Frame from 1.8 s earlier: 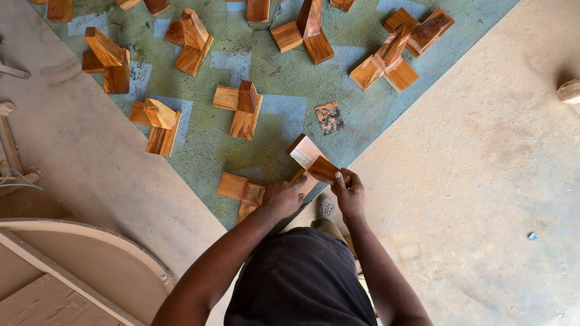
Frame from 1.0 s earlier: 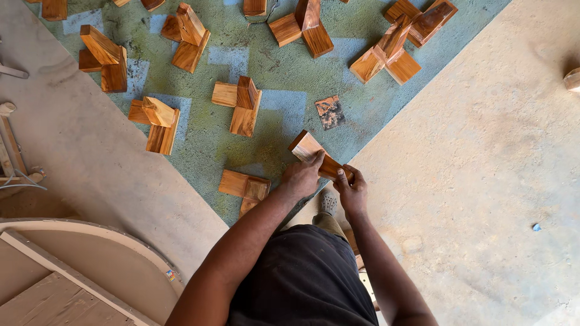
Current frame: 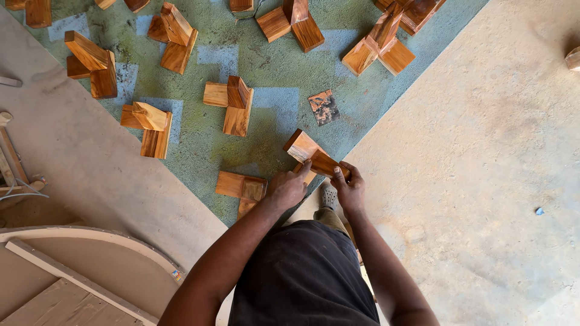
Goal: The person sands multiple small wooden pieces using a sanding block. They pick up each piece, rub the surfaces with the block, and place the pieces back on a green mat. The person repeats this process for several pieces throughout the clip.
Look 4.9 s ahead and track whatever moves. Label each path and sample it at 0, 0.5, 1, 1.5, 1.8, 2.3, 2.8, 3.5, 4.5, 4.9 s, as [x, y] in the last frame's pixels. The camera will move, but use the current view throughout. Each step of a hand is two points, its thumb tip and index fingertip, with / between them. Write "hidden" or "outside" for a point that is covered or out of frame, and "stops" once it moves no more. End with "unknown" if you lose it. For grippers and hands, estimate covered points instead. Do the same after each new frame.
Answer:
varnished wooden furniture leg: [313, 158] [314, 157] [314, 159] [311, 158] [312, 156] [308, 159] [302, 154] [299, 161] [286, 164] [283, 165]
left hand: [306, 186]/[306, 161] [312, 182]/[313, 156] [308, 186]/[308, 165] [306, 194]/[304, 168] [310, 184]/[306, 159] [300, 198]/[297, 176] [300, 167]/[294, 143] [325, 120]/[305, 88] [315, 129]/[310, 114] [322, 123]/[308, 113]
right hand: [337, 169]/[340, 165] [336, 168]/[340, 164] [338, 168]/[341, 164] [336, 166]/[340, 163] [335, 167]/[339, 164] [322, 173]/[334, 152] [303, 171]/[315, 152] [289, 181]/[299, 151] [272, 175]/[285, 146] [274, 174]/[288, 152]

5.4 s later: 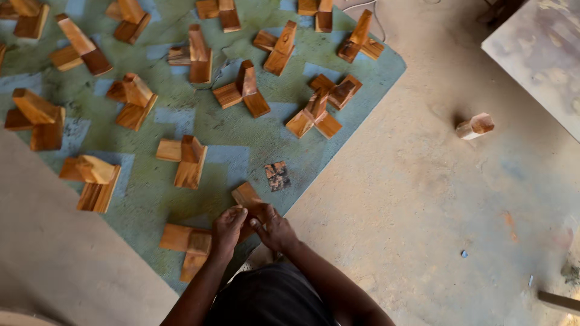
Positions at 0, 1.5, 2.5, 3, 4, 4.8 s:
varnished wooden furniture leg: [250, 203] [251, 212] stops
left hand: [245, 206]/[246, 205] [278, 239]/[263, 219] [264, 239]/[252, 223] [265, 231]/[253, 214] [276, 241]/[260, 220] [274, 242]/[270, 229]
right hand: [252, 221]/[262, 204] [271, 216]/[273, 201] [275, 214]/[276, 197] [263, 207]/[268, 197] stops

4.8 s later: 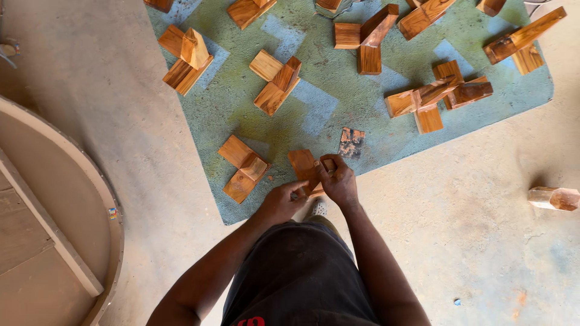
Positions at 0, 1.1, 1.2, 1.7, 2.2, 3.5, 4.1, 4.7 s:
varnished wooden furniture leg: [308, 171] [305, 152] [305, 152] [305, 152] [305, 152] [305, 152] hidden hidden
small stained square scraper card: [351, 143] [351, 143] [349, 146] [344, 144] [348, 139] [418, 186] [549, 203] outside
left hand: [308, 204]/[308, 189] [289, 198]/[291, 182] [297, 195]/[297, 178] [317, 182]/[309, 170] [319, 159]/[310, 146] [370, 172]/[370, 157] [460, 186]/[457, 171] [529, 156]/[524, 159]
right hand: [317, 164]/[324, 160] [338, 163]/[357, 159] [333, 160]/[361, 152] [314, 164]/[334, 134] [320, 159]/[341, 126] [382, 183]/[372, 178] [466, 199]/[458, 190] [536, 177]/[523, 169]

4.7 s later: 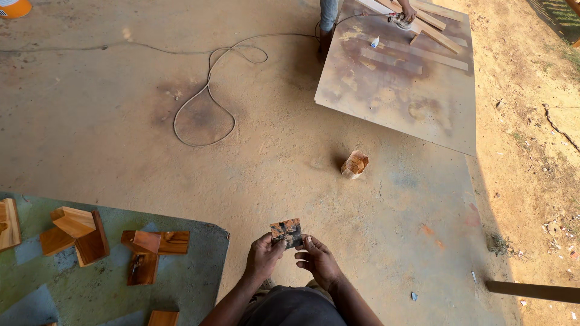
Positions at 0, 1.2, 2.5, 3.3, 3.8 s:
small stained square scraper card: [286, 234] [246, 143] [177, 66] [139, 18] outside
left hand: [285, 241]/[287, 241] [245, 148]/[246, 156] [179, 68]/[180, 75] [137, 19]/[138, 24] outside
right hand: [309, 240]/[299, 240] [299, 161]/[302, 167] [239, 59]/[243, 67] [217, 42]/[221, 50] [200, 26]/[202, 31]

